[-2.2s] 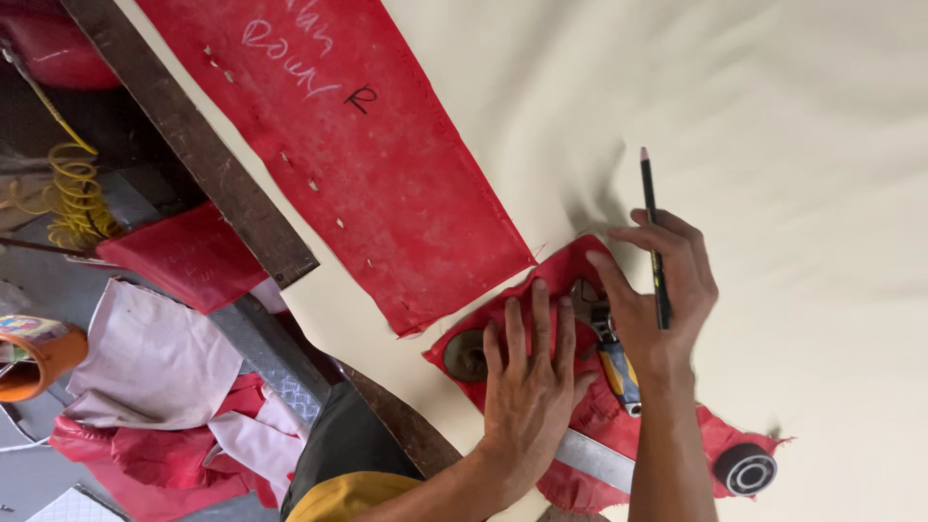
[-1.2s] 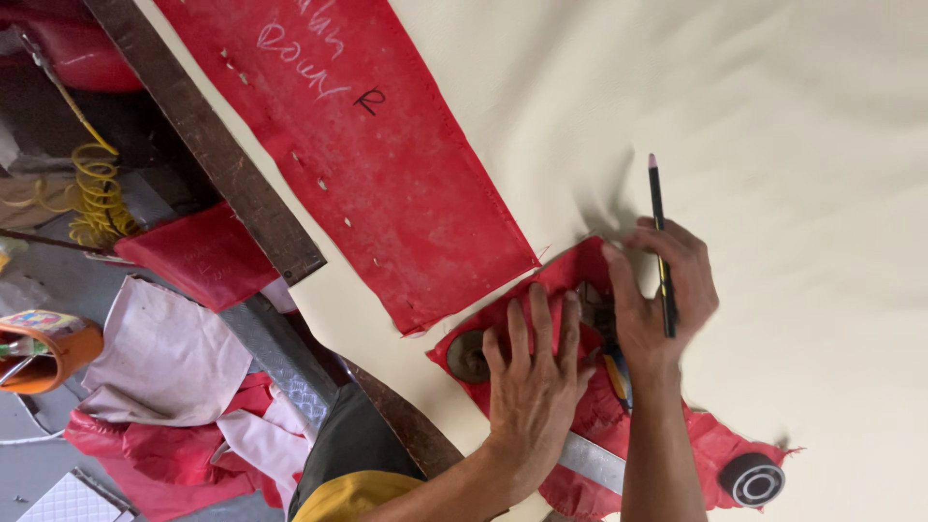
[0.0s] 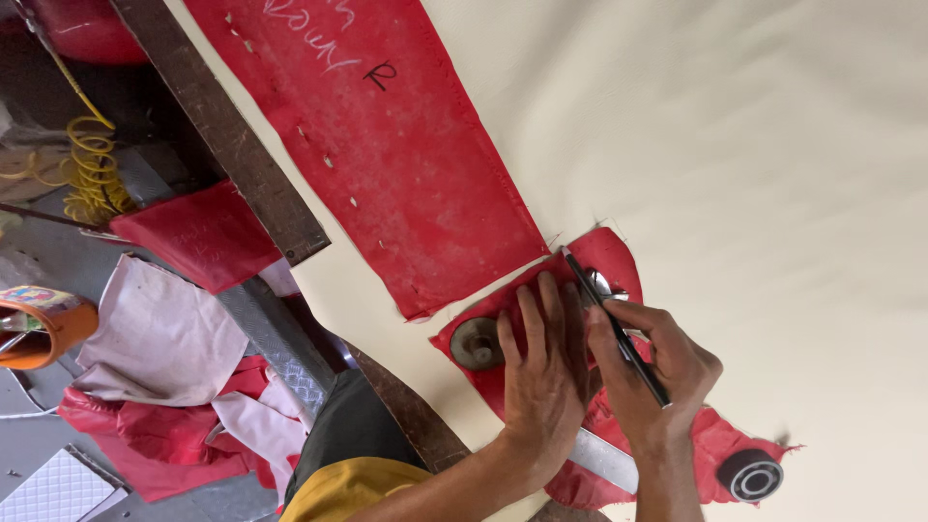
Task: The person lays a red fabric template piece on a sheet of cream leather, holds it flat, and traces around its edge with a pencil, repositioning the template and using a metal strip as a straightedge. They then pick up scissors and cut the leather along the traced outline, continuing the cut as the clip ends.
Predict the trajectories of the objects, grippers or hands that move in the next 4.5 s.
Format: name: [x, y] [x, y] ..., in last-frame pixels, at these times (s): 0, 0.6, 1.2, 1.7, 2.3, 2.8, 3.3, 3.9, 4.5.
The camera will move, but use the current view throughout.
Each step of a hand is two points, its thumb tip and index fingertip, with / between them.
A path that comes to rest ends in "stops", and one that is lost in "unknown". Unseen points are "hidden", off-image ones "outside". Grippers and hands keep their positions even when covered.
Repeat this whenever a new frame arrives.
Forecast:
black pencil: [616, 328] [589, 359] [595, 365] [551, 382] [505, 414] [515, 418] [449, 461] [435, 482] [449, 481]
left hand: [604, 357]/[564, 288] [579, 387]/[573, 314] [573, 390]/[575, 317] [580, 386]/[565, 310] [581, 402]/[563, 317] [564, 393]/[552, 318] [535, 387]/[509, 355] [549, 402]/[520, 358] [553, 410]/[521, 357]
right hand: [599, 313]/[615, 303] [571, 339]/[586, 333] [574, 341]/[588, 332] [531, 366]/[546, 353] [495, 395]/[509, 381] [489, 400]/[504, 389] [434, 439]/[448, 424] [415, 466]/[424, 453] [423, 460]/[438, 447]

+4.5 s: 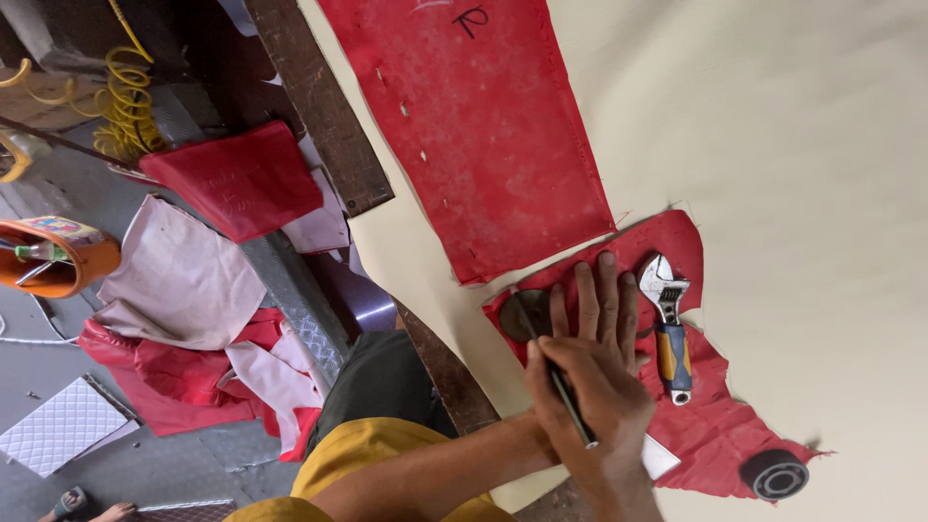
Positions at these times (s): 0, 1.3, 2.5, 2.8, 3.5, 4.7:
black pencil: [554, 368] outside outside outside outside outside
left hand: [610, 343]/[593, 298] [476, 463]/[482, 460] [163, 431]/[181, 421] [108, 434]/[126, 427] outside outside
right hand: [532, 354]/[548, 344] outside outside outside outside outside

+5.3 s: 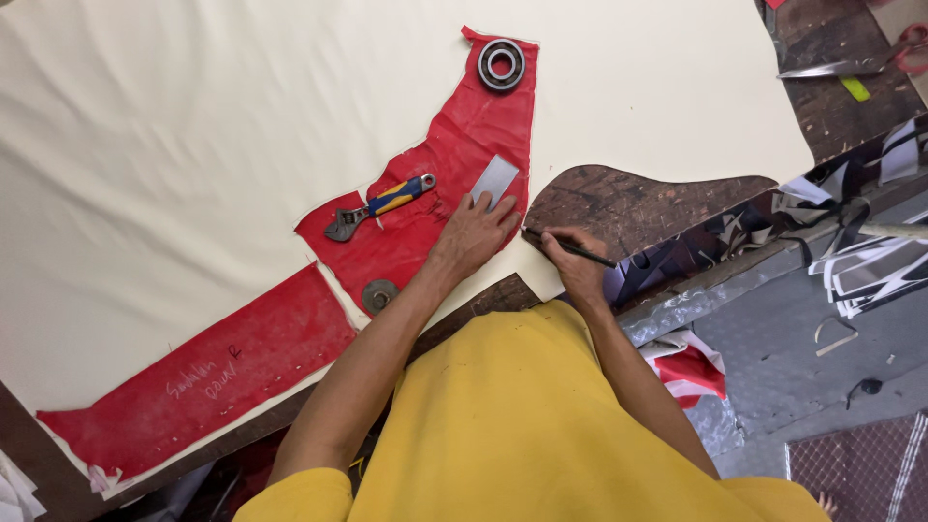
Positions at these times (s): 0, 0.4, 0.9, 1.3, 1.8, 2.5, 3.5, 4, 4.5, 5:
black pencil: [570, 248] [559, 250] [540, 268] [523, 276] [496, 279] [513, 271] [465, 267] [465, 266] [435, 266] [433, 267]
left hand: [497, 230]/[511, 213] [494, 229]/[507, 213] [489, 230]/[495, 218] [479, 231]/[488, 220] [473, 232]/[481, 219] [459, 233]/[468, 225] [423, 250]/[425, 257] [393, 265]/[401, 269] [373, 266]/[393, 268] [373, 267]/[391, 267]
right hand: [545, 233]/[546, 228] [534, 238]/[537, 232] [515, 257]/[516, 252] [501, 267]/[504, 261] [471, 275]/[473, 267] [483, 264]/[488, 258] [443, 267]/[445, 260] [442, 268]/[446, 261] [412, 273]/[416, 263] [410, 271]/[412, 263]

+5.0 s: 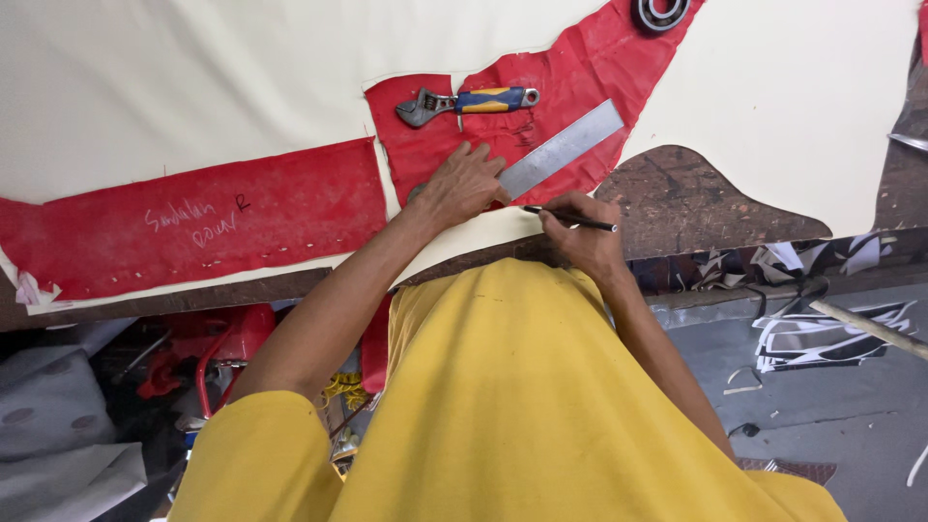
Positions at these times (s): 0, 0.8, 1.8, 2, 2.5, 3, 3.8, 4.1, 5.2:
black pencil: [570, 219] [560, 214] [496, 226] [494, 224] [539, 219] [463, 233] [454, 242] [505, 232] [704, 321]
left hand: [495, 194]/[509, 202] [491, 189]/[507, 201] [463, 202]/[475, 210] [462, 202]/[472, 209] [457, 197]/[474, 206] [463, 202]/[475, 209] [459, 209]/[485, 210] [459, 217]/[485, 213] [465, 223]/[466, 204]
right hand: [543, 213]/[548, 206] [537, 211]/[540, 204] [476, 231]/[475, 221] [474, 227]/[474, 218] [515, 217]/[518, 208] [449, 242]/[442, 227] [441, 248]/[432, 234] [490, 237]/[484, 223] [661, 289]/[668, 287]

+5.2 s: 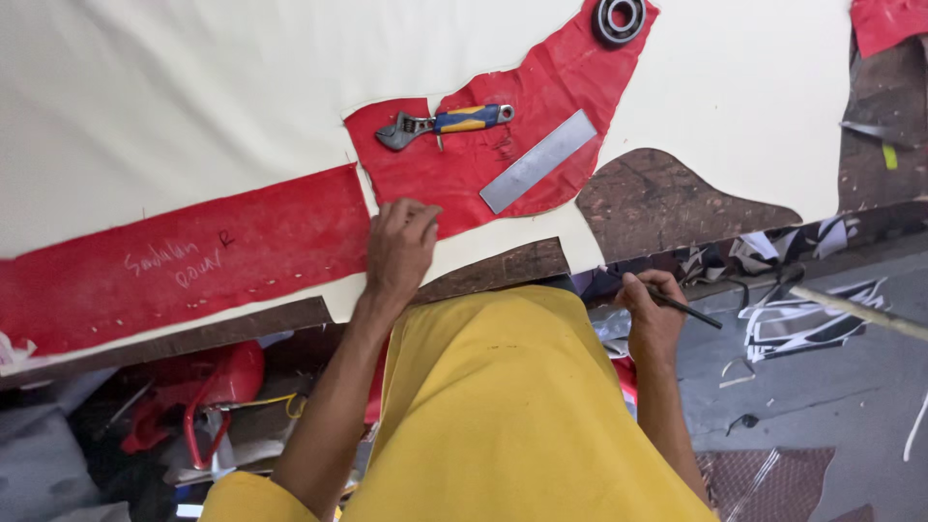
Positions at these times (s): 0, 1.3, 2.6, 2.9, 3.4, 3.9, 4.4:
black pencil: [673, 302] [769, 42] outside [682, 9] [636, 7] [607, 2] [615, 1]
left hand: [436, 228]/[436, 208] [635, 147]/[628, 146] [542, 88]/[534, 89] [556, 97]/[547, 99] [521, 81]/[505, 82] [504, 62]/[490, 64] [507, 66]/[492, 65]
right hand: [630, 275]/[637, 274] [724, 56]/[712, 55] [644, 6]/outside [663, 17]/outside [616, 10]/outside outside [595, 1]/outside

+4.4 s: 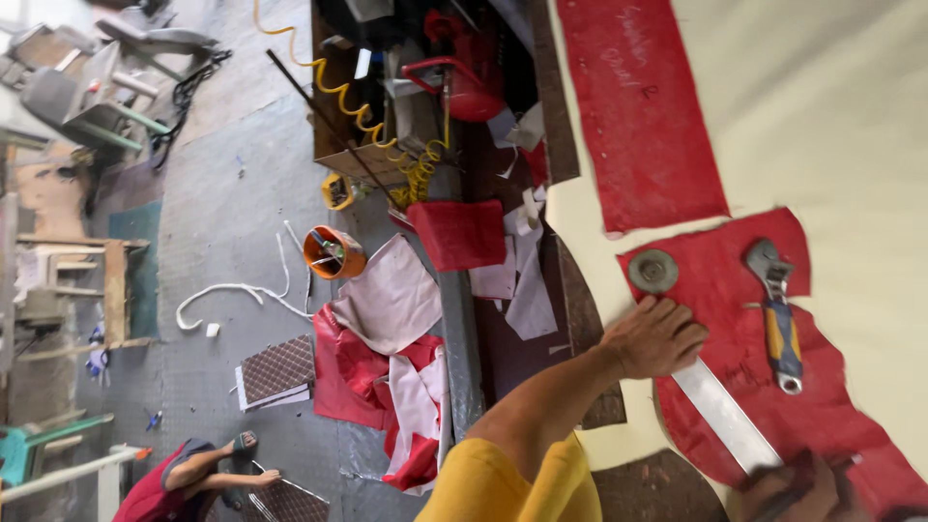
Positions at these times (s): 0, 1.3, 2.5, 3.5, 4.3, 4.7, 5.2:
black pencil: [790, 496] outside [759, 504] [767, 510] [765, 515] stops
left hand: [706, 350]/[707, 333] [685, 378]/[680, 366] [690, 355]/[687, 342] [696, 358]/[690, 345] [694, 364]/[689, 351] stops
right hand: [790, 470]/[805, 456] [732, 496]/[768, 496] [728, 472]/[768, 463] [733, 474]/[778, 467] [733, 477]/[777, 472] [730, 479]/[775, 475] [731, 483]/[773, 478]

